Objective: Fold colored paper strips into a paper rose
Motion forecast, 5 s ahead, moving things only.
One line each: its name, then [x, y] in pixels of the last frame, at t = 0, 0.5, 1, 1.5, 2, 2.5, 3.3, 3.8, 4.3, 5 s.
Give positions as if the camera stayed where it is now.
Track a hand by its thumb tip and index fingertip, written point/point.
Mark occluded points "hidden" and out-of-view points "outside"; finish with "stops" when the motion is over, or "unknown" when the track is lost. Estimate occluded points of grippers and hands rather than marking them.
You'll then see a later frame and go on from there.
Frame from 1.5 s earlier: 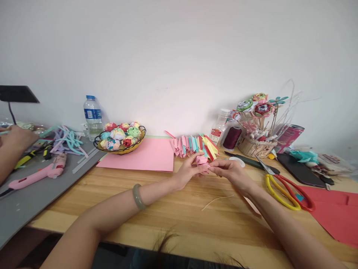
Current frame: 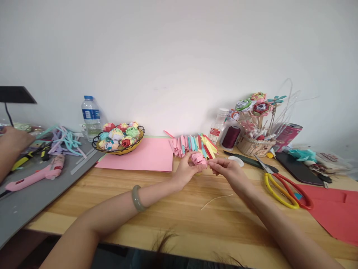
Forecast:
left hand: [208, 165]/[200, 154] [212, 172]/[204, 157] [212, 174]/[206, 158] [212, 175]/[207, 158] [207, 164]/[204, 155] [208, 167]/[204, 156] [203, 160]/[202, 154] [206, 162]/[203, 157] [206, 162]/[203, 157] [198, 155]/[203, 160]
right hand: [208, 161]/[209, 170] [209, 170]/[210, 174] [208, 171]/[211, 174] [208, 173]/[211, 175] [206, 171]/[210, 172] [204, 172]/[210, 172] [207, 166]/[210, 165] [208, 164]/[209, 168] [210, 165]/[210, 167] [212, 166]/[203, 160]

